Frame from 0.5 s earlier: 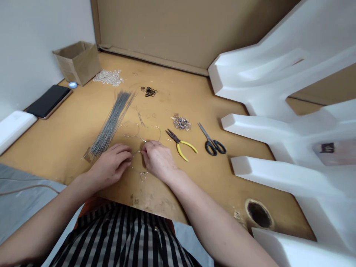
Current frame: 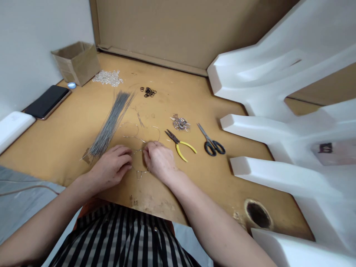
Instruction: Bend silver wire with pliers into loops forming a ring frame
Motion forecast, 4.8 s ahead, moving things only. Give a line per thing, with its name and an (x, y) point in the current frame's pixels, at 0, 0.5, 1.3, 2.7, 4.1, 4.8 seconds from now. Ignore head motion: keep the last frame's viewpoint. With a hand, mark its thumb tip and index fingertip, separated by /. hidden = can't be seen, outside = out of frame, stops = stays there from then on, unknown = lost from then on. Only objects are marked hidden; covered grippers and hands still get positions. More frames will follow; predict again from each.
silver wire ring frame with small loops: (140, 161) (140, 161) (143, 156) stops
left hand: (130, 163)/(130, 165) (130, 162)/(131, 164) (129, 159)/(133, 160) (133, 158)/(138, 155) (136, 165)/(143, 148) (137, 165)/(142, 150)
right hand: (147, 150)/(145, 151) (148, 150)/(146, 150) (156, 145)/(154, 148) (156, 156)/(158, 157) (153, 155)/(146, 149) (154, 162)/(148, 153)

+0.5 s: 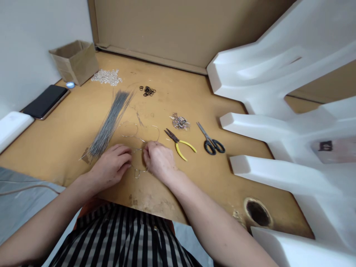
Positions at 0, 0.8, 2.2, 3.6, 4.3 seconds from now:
left hand: (129, 162)/(130, 163) (128, 159)/(132, 160) (132, 157)/(137, 155) (135, 164)/(142, 148) (136, 165)/(142, 150)
right hand: (147, 150)/(146, 149) (155, 144)/(153, 147) (156, 155)/(157, 156) (153, 154)/(145, 149) (153, 162)/(148, 152)

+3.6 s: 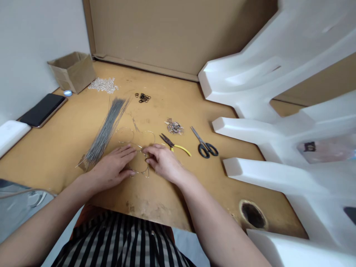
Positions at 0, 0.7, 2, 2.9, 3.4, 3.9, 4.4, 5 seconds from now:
left hand: (131, 170)/(138, 153) (132, 170)/(138, 155) (127, 163)/(132, 159) (126, 158)/(133, 156) (128, 160)/(134, 158) (126, 160)/(128, 162) (126, 161)/(128, 164) (128, 157)/(135, 156)
right hand: (148, 159)/(141, 154) (149, 166)/(143, 157) (156, 164)/(153, 165) (150, 153)/(143, 155) (149, 155)/(145, 158) (142, 155)/(140, 155) stops

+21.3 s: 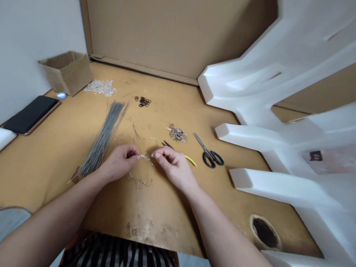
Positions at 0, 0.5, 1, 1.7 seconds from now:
right hand: (154, 153)/(153, 160) (150, 161)/(149, 166) (150, 160)/(153, 166) (150, 163)/(153, 169)

